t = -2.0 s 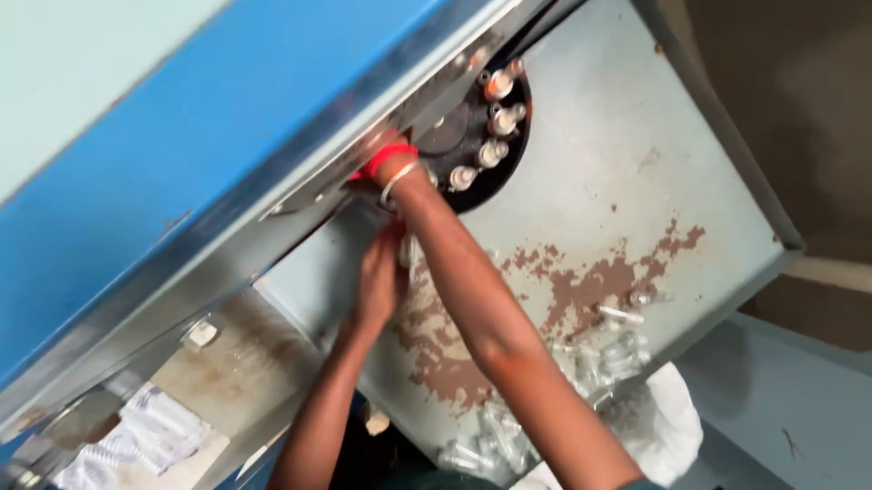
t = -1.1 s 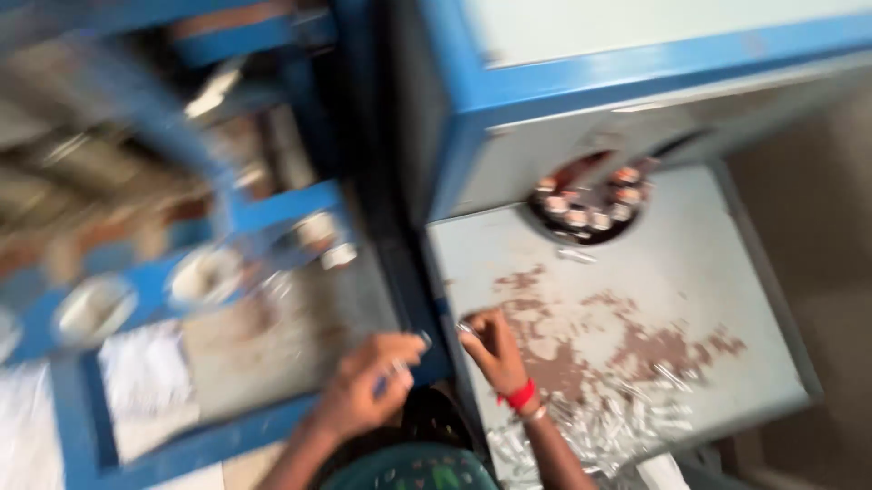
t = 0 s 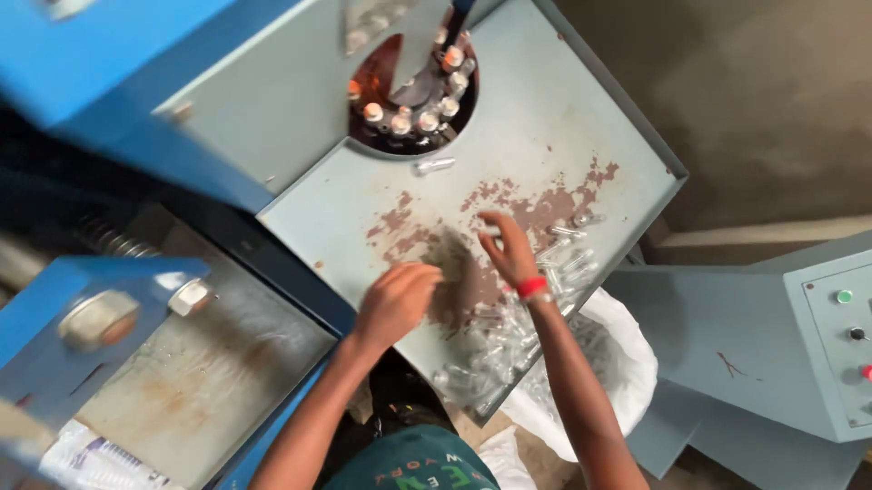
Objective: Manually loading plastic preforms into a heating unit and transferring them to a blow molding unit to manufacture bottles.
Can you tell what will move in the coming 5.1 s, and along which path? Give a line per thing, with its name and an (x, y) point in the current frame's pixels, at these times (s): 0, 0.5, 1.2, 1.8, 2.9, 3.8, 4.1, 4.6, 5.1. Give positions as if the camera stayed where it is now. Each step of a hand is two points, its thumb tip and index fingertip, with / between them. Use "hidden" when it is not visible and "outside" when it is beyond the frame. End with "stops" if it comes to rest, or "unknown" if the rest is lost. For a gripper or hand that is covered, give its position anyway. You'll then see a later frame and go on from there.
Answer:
clear plastic preform: hidden hidden (396, 293) (396, 293) (396, 293) (396, 293) (396, 293) (408, 283) (344, 116)
clear plastic preform: hidden hidden hidden hidden hidden hidden hidden (558, 238) (441, 156)
left hand: (426, 288)/(436, 277) (488, 320)/(499, 312) (386, 150)/(380, 148) (376, 176)/(377, 163) outside outside outside (398, 294)/(403, 275) (361, 109)/(354, 98)
right hand: (478, 235)/(478, 214) (429, 182)/(424, 162) (352, 96)/(344, 92) (350, 116)/(353, 118) outside outside outside/(233, 477) (569, 238)/(580, 217) (435, 161)/(431, 131)

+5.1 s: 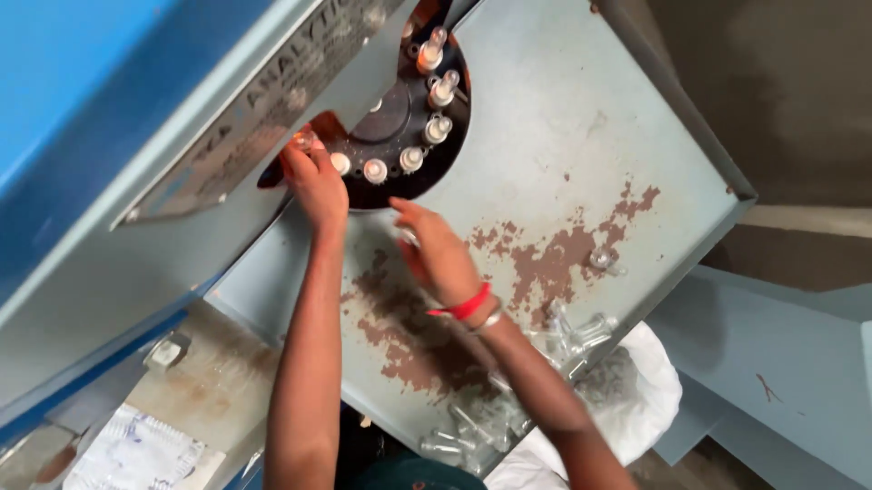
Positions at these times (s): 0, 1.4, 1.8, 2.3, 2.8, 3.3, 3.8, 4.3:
clear plastic preform: hidden hidden hidden (373, 373) outside hidden hidden hidden
clear plastic preform: hidden hidden hidden (395, 352) outside outside hidden hidden
clear plastic preform: hidden hidden hidden hidden hidden hidden (459, 368) (451, 281)
left hand: (319, 145)/(309, 130) (329, 287)/(326, 254) (324, 292)/(321, 259) (321, 315)/(314, 291) outside outside outside/(400, 485) (402, 318)/(419, 302)
right hand: (402, 241)/(392, 210) (320, 133)/(319, 121) (303, 128)/(302, 116) (381, 358)/(381, 336) outside outside (477, 383)/(479, 362) (447, 295)/(451, 271)

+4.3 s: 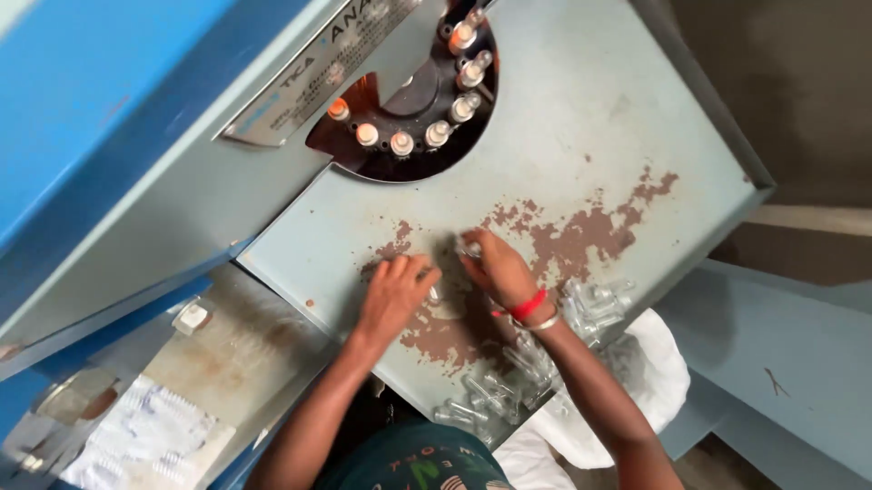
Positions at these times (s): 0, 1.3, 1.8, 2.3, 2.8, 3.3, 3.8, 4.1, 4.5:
clear plastic preform: hidden hidden hidden (372, 363) outside hidden hidden hidden hidden
left hand: (419, 285)/(436, 268) (392, 271)/(395, 242) (370, 304)/(369, 281) outside outside outside outside (425, 473)/(440, 463) (505, 369)/(514, 358)
right hand: (464, 262)/(469, 238) (372, 122)/(375, 115) (399, 97)/(399, 78) (351, 375)/(345, 357) outside outside outside (492, 395)/(498, 362) (546, 313)/(553, 292)

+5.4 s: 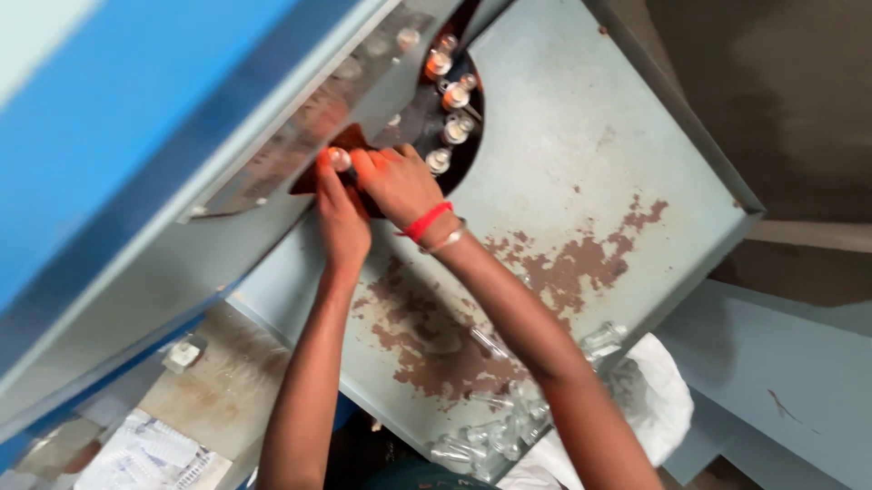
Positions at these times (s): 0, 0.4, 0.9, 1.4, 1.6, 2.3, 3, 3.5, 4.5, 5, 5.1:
clear plastic preform: hidden hidden hidden (380, 378) outside outside hidden hidden hidden hidden hidden
clear plastic preform: hidden hidden hidden (408, 361) (329, 444) outside hidden hidden hidden hidden hidden
clear plastic preform: hidden (517, 260) (517, 260) (517, 260) (517, 260) (517, 260) (517, 260) (501, 261) (352, 173) hidden hidden
left hand: (348, 182)/(320, 150) (363, 281)/(367, 243) (367, 292)/(367, 262) (374, 388)/(368, 369) outside/(296, 488) outside outside (461, 357)/(473, 344) (358, 180)/(345, 164) (383, 283)/(370, 249) (381, 350)/(377, 331)
right hand: (359, 176)/(366, 171) (309, 171)/(315, 165) (330, 147)/(328, 130) (392, 374)/(389, 354) (329, 457)/(325, 425) outside (498, 378)/(505, 358) (496, 282)/(510, 263) (326, 181)/(316, 158) (367, 141)/(365, 133) (366, 140)/(366, 125)

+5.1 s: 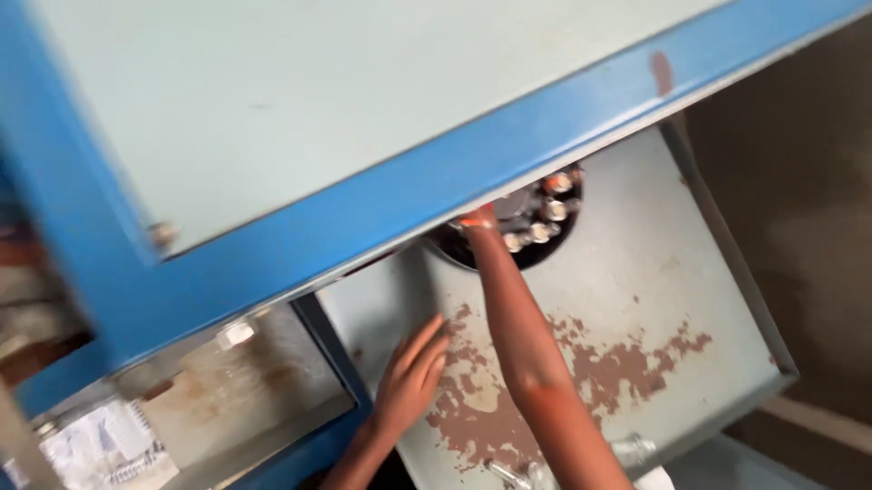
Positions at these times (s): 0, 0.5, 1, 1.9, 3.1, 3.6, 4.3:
clear plastic preform: hidden (410, 370) outside hidden hidden hidden hidden
left hand: (437, 355)/(440, 337) outside/(298, 484) outside outside (644, 452)/(670, 439) (595, 412)/(611, 410) (666, 455)/(674, 431)
right hand: (448, 187)/(451, 176) (396, 368)/(392, 350) outside outside outside outside outside

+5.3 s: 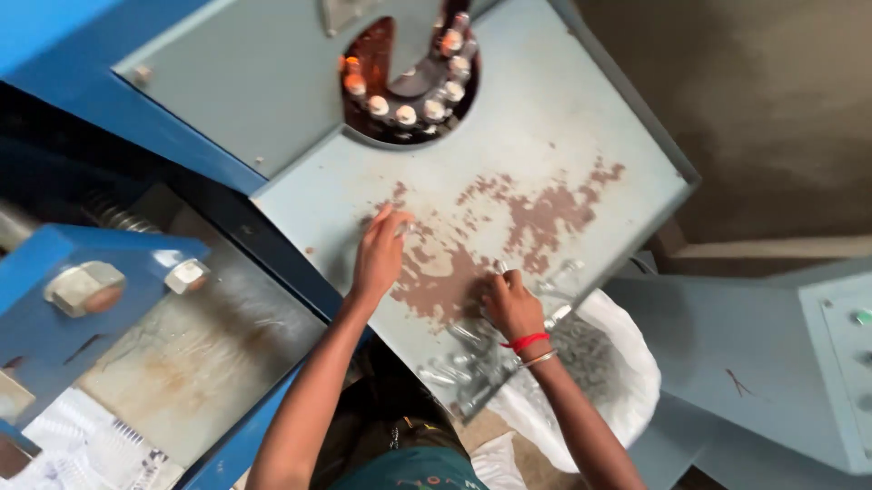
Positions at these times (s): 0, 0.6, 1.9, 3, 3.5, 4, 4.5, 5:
clear plastic preform: (405, 227) (381, 103) hidden hidden hidden hidden hidden hidden
clear plastic preform: (501, 268) (411, 93) hidden hidden hidden hidden hidden hidden
clear plastic preform: hidden (514, 169) (514, 169) (407, 174) hidden hidden hidden hidden
left hand: (399, 238)/(405, 218) (385, 116)/(378, 85) (162, 447)/(140, 433) (445, 348)/(453, 331) (423, 255)/(420, 250) (410, 162)/(405, 154) (407, 144)/(400, 127) outside
right hand: (485, 298)/(486, 275) (414, 99)/(414, 83) (253, 350)/(251, 330) (423, 185)/(424, 167) (355, 108)/(348, 75) (332, 109)/(326, 102) (372, 111)/(376, 96) (242, 406)/(227, 391)

